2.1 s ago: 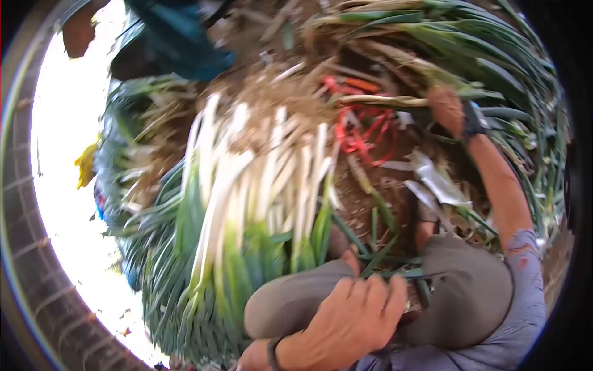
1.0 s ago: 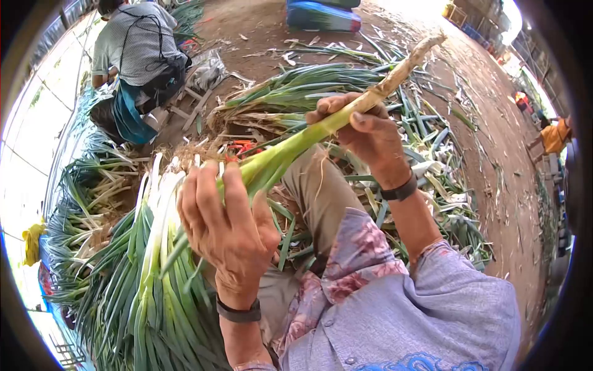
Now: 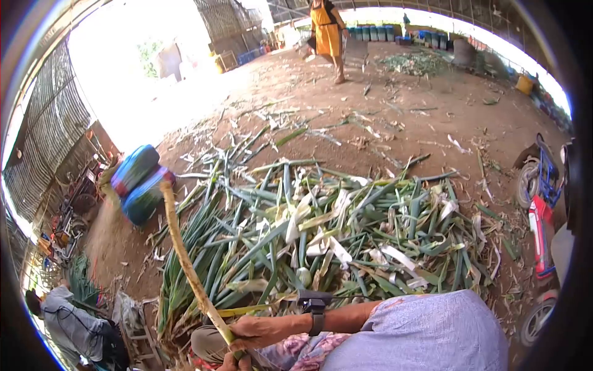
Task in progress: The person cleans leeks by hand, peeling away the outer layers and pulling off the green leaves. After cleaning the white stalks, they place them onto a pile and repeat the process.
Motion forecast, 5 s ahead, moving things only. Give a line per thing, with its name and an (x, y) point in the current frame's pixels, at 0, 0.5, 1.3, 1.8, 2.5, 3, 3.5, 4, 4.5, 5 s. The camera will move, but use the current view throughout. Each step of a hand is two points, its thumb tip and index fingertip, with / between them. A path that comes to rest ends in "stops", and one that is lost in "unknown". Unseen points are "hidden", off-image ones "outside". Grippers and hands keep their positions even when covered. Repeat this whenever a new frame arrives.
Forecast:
slender leek: (206, 306) (220, 302) (165, 368) (135, 364) (185, 357) (134, 351) (93, 303) (110, 322) (124, 347) (148, 359)
left hand: (243, 355)/(247, 352) (233, 358)/(227, 362) outside outside outside (138, 362)/(141, 367) (96, 315)/(96, 320) (114, 331)/(115, 335) (128, 356)/(134, 363) outside
right hand: (231, 348)/(237, 340) (224, 330)/(234, 338) (284, 150)/(289, 153) (281, 338)/(279, 335) (258, 327)/(259, 328) (264, 325)/(275, 326) (270, 324)/(278, 324) (257, 325)/(262, 333) (181, 326)/(188, 325) (133, 347)/(144, 349)

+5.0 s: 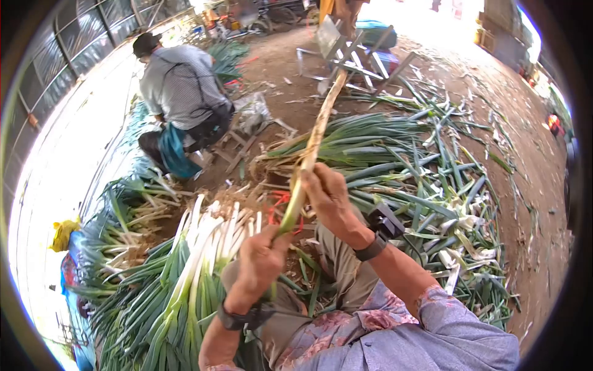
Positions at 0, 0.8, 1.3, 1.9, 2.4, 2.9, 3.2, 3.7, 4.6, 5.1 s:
slender leek: (296, 199) (318, 224) (329, 250) (350, 247) (356, 279) (341, 309) (344, 314) (277, 312) (319, 284) (326, 273)
left hand: (287, 234)/(291, 231) (307, 278)/(295, 276) (315, 294)/(319, 302) (348, 307)/(342, 271) (350, 328)/(356, 286) (326, 360)/(343, 317) (340, 349)/(351, 338) (279, 351)/(298, 337) (318, 319)/(321, 299) (321, 313)/(325, 296)
right hand: (302, 173)/(306, 186) (332, 212)/(322, 217) (347, 221)/(338, 212) (328, 261)/(326, 246) (340, 260)/(343, 242) (375, 233)/(378, 212) (369, 317)/(341, 278) (433, 198)/(429, 205) (330, 253)/(323, 262) (342, 252)/(336, 257)

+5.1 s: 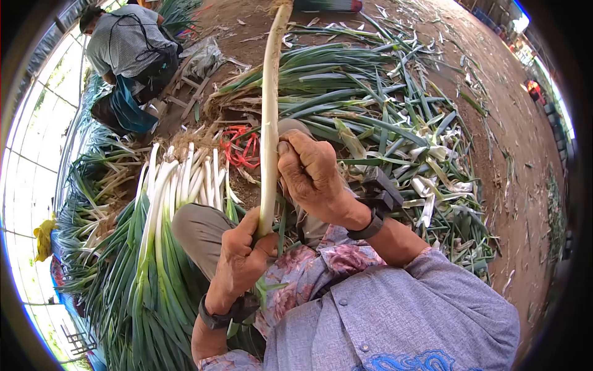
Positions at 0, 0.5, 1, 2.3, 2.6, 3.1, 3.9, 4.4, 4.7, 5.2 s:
slender leek: (269, 181) (261, 184) (213, 188) (271, 220) (287, 224) (271, 216) (281, 219) (278, 232) (284, 238) (298, 256)
left hand: (274, 236)/(275, 214) (263, 246)/(279, 227) (218, 240)/(248, 223) (266, 256)/(281, 252) (268, 266)/(284, 264) (269, 262)/(267, 250) (268, 264)/(261, 256) (269, 276)/(261, 271) (272, 283)/(264, 276) (275, 290)/(270, 278)
right hand: (281, 147)/(276, 157) (280, 144)/(288, 148) (356, 124)/(358, 120) (340, 82)/(329, 88) (409, 46)/(403, 46) (322, 118)/(312, 131) (291, 167)/(295, 191) (292, 187)/(299, 205) (355, 118)/(358, 129) (400, 105)/(395, 111)

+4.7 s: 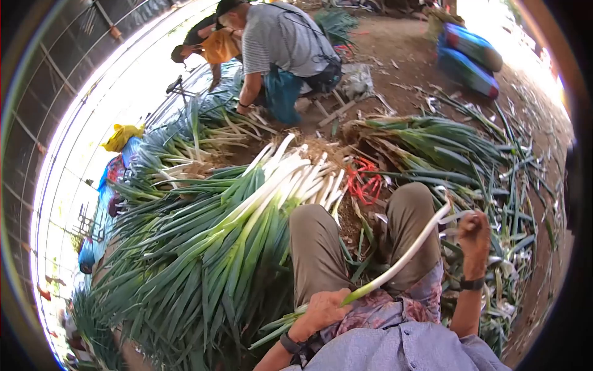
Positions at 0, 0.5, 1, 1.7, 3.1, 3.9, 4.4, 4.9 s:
slender leek: (385, 276) (386, 296) (371, 277) (383, 293) hidden hidden hidden hidden
thick leek: hidden hidden hidden hidden (417, 157) (403, 155) (403, 162) (517, 110)
left hand: (352, 307)/(348, 298) (350, 313)/(351, 302) (342, 308)/(341, 301) (340, 324)/(340, 308) (320, 214)/(316, 202) (326, 196)/(321, 191) (331, 203)/(326, 191) (326, 218)/(325, 202)
right hand: (479, 211)/(477, 220) (506, 214)/(500, 217) (472, 213)/(458, 215) (467, 209)/(462, 217) (416, 192)/(420, 188) (398, 162)/(405, 158) (405, 168)/(409, 164) (531, 94)/(520, 85)

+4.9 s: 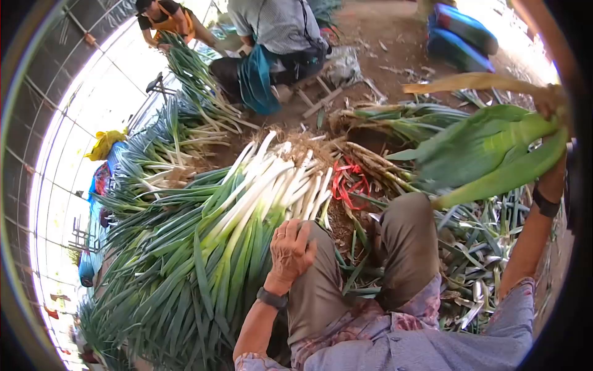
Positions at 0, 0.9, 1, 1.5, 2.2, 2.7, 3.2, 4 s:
thick leek: (537, 121) (405, 304) (399, 308) (409, 303) (407, 283) (405, 272) (397, 235) (424, 264)
left hand: (310, 241)/(308, 225) (383, 347)/(362, 325) (379, 356)/(354, 334) (379, 351)/(366, 334) (366, 344)/(379, 316) (369, 336)/(384, 292) (373, 278)/(360, 251) (401, 310)/(397, 301)

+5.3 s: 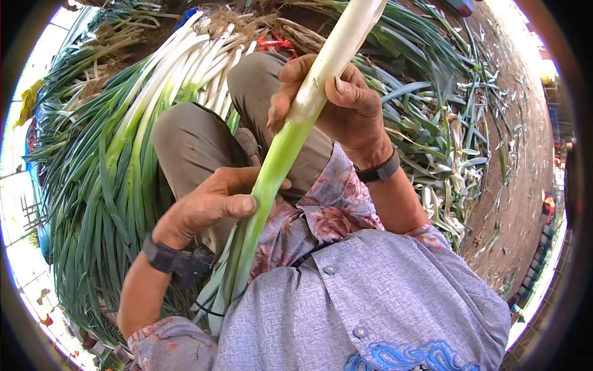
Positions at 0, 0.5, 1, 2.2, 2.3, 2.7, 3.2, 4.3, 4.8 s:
thick leek: (289, 144) (292, 149) (293, 158) (291, 180) (271, 174) (279, 143) (280, 141) (294, 135) (277, 136)
long green leek leaf: hidden hidden hidden (391, 136) (386, 150) (386, 145) (388, 131) stops
left hand: (256, 210)/(284, 191) (260, 221)/(279, 198) (256, 228)/(282, 210) (252, 231)/(247, 223) (241, 224)/(232, 214) (248, 195)/(227, 189) (250, 198)/(232, 195) (266, 195)/(245, 194) (258, 194)/(230, 196)
right hand: (342, 77)/(286, 69) (317, 113)/(305, 124) (340, 107)/(324, 124) (489, 67)/(491, 74) (483, 84)/(487, 89) (367, 118)/(364, 109) (286, 162)/(281, 158) (479, 151)/(474, 143) (392, 157)/(389, 162)

